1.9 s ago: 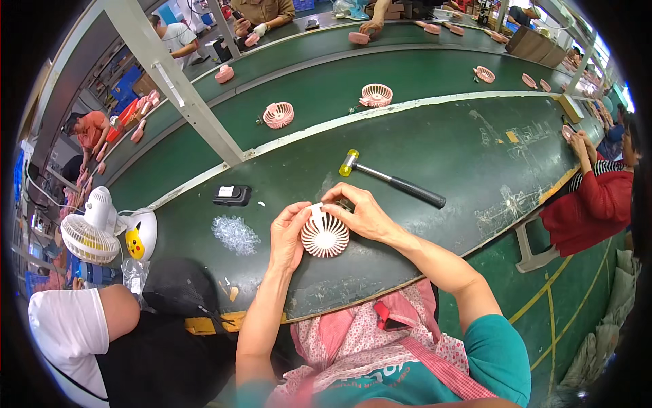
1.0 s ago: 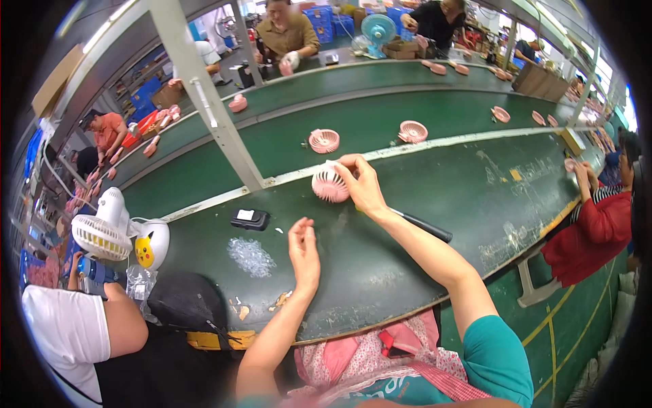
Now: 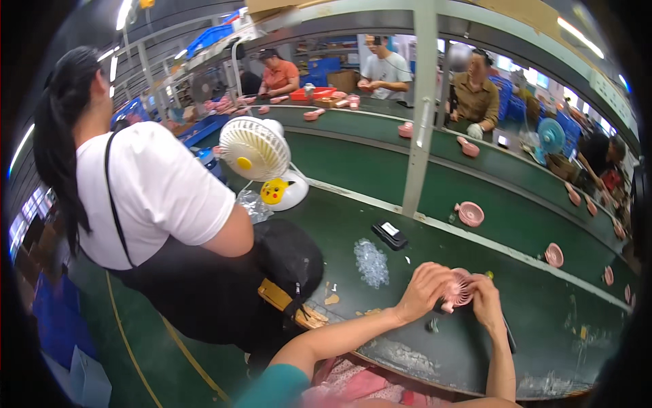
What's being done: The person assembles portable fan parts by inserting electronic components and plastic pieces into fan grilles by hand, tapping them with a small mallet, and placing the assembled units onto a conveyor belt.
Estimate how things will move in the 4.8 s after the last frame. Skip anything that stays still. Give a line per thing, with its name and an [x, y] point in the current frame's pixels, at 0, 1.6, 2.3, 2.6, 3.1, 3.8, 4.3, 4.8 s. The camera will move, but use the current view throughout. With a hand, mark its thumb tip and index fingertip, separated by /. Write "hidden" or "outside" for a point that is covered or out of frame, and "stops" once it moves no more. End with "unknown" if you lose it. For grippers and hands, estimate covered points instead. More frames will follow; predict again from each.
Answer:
yellow-headed mallet with black grip: [503, 318] [503, 318] [501, 312] [484, 315] [503, 312] stops
pink round fan grille: [458, 288] [453, 308] [451, 309] [447, 309] [441, 312] [433, 314] [431, 315] [425, 317]
left hand: [443, 289]/[450, 279] [444, 305]/[446, 298] [440, 325]/[450, 308] [441, 326]/[450, 310] [377, 247]/[377, 243] [433, 283]/[436, 278] [438, 294]/[442, 286] [438, 292]/[442, 288]
right hand: [478, 291]/[471, 288] [455, 304]/[451, 301] [492, 315]/[498, 303] [484, 320]/[486, 310] [470, 305]/[471, 295] [452, 299]/[453, 292] [455, 299]/[457, 292] [453, 302]/[456, 296]

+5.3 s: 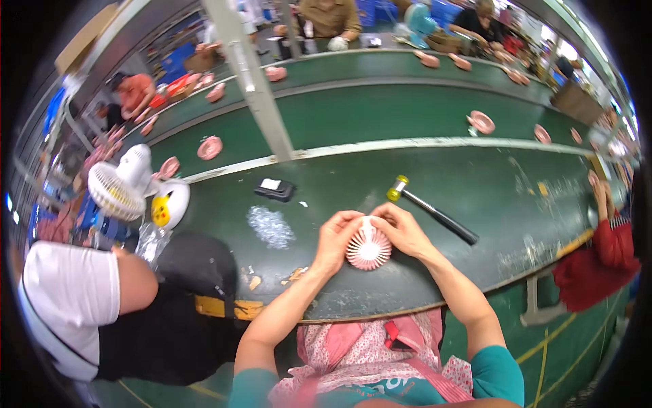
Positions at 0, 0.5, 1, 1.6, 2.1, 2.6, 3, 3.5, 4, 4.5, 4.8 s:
pink round fan grille: [368, 247] [410, 114] stops
pink round fan grille: [210, 148] [210, 148] [210, 148] [210, 148] [210, 148] [210, 148] [210, 148] [210, 148] [210, 148] [318, 124] [332, 129]
left hand: [358, 220]/[359, 214] [396, 260]/[397, 246] [409, 291]/[415, 269] [404, 287]/[407, 274] [396, 277]/[400, 265] [395, 281]/[398, 270] [401, 282]/[404, 272] [206, 376]/[252, 272] [341, 314]/[336, 299] [368, 240]/[372, 234] [356, 229]/[359, 219]
right hand: [372, 220]/[372, 217] [373, 184]/[375, 171] [356, 239]/[352, 240] [349, 233]/[343, 232] [482, 288]/[469, 295] [514, 319]/[512, 323] [516, 315]/[515, 320] [548, 262]/[539, 282] [345, 122]/[344, 107] [319, 144]/[321, 133] [342, 150]/[341, 146]

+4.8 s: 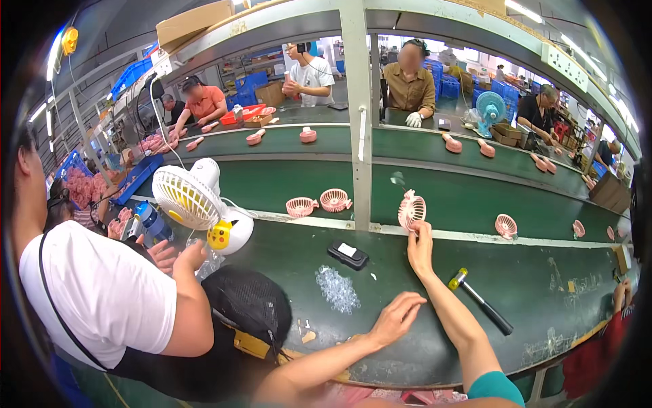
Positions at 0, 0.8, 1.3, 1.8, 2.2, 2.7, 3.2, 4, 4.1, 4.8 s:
yellow-headed mallet with black grip: [482, 302] [482, 302] [482, 302] [482, 302] [482, 302] [482, 302] [482, 302] [477, 291] [467, 295] [472, 295]
pink round fan grille: [412, 212] [423, 290] [428, 297] [404, 285] [397, 281] [410, 295] [421, 317] [426, 305] [428, 305] [418, 310]
left hand: [417, 307]/[423, 300] [405, 309]/[421, 305] [407, 316]/[418, 310] [407, 305]/[413, 298] [408, 302]/[410, 297] [422, 304]/[418, 299] [428, 304]/[423, 291] [414, 327]/[418, 309] [416, 327]/[420, 309] [342, 278]/[341, 276]
right hand: [412, 231]/[412, 228] [433, 292]/[433, 295] [434, 286]/[436, 291] [418, 307]/[418, 301] [414, 308]/[413, 303] [432, 301]/[427, 298] [439, 293]/[440, 292] [471, 290]/[471, 276] [459, 295]/[459, 281] [427, 294]/[426, 287]

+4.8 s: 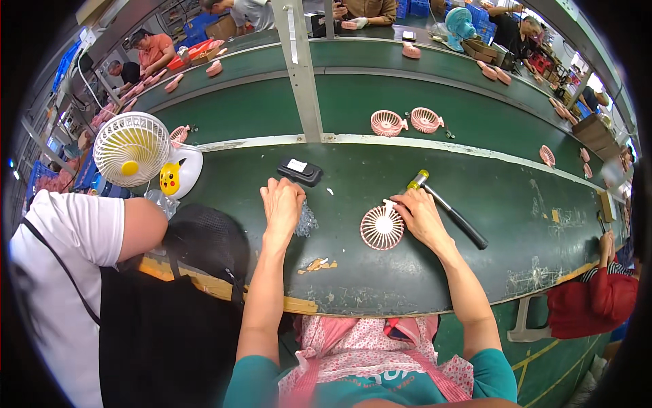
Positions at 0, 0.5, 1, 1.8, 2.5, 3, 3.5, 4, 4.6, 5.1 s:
pink round fan grille: [382, 227] [389, 229] [393, 231] [404, 237] [407, 227] [450, 154] [403, 121] stops
pink round fan grille: [387, 123] [387, 123] [387, 123] [387, 123] [387, 123] [387, 123] [471, 139] [389, 198] [357, 204] [387, 222]
left hand: [302, 197]/[299, 194] [338, 193]/[341, 190] [365, 212]/[368, 202] [368, 216]/[370, 210] [374, 221]/[373, 212] [378, 216]/[373, 194] [391, 218]/[388, 202] [404, 222]/[401, 183] [386, 217]/[392, 193] [386, 229]/[393, 214]
right hand: [396, 208]/[395, 200] [386, 212]/[383, 203] [386, 214]/[385, 205] [390, 219]/[394, 212] [386, 225]/[389, 215] [423, 156]/[426, 153] [468, 143]/[475, 140] [418, 192]/[414, 184] [405, 208]/[396, 189] [393, 216]/[388, 198]

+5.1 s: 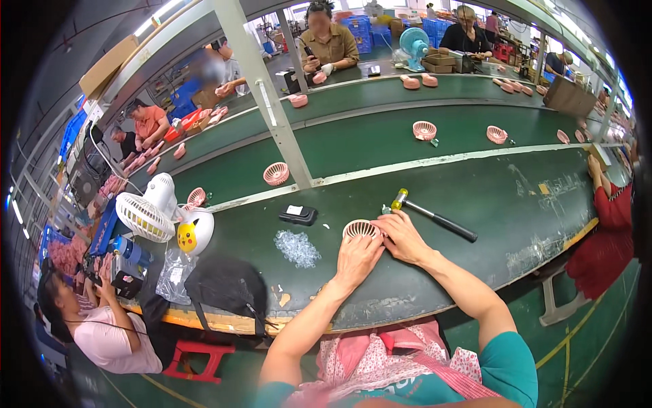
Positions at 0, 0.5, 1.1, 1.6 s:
pink round fan grille: [361, 234] [360, 222] [362, 204] [389, 205]
left hand: [380, 248]/[381, 233] [373, 242]/[375, 234] [366, 244]/[366, 238] [374, 247]/[367, 242]
right hand: [383, 236]/[374, 221] [380, 238]/[372, 220] [377, 245]/[379, 242] [380, 241]/[375, 240]

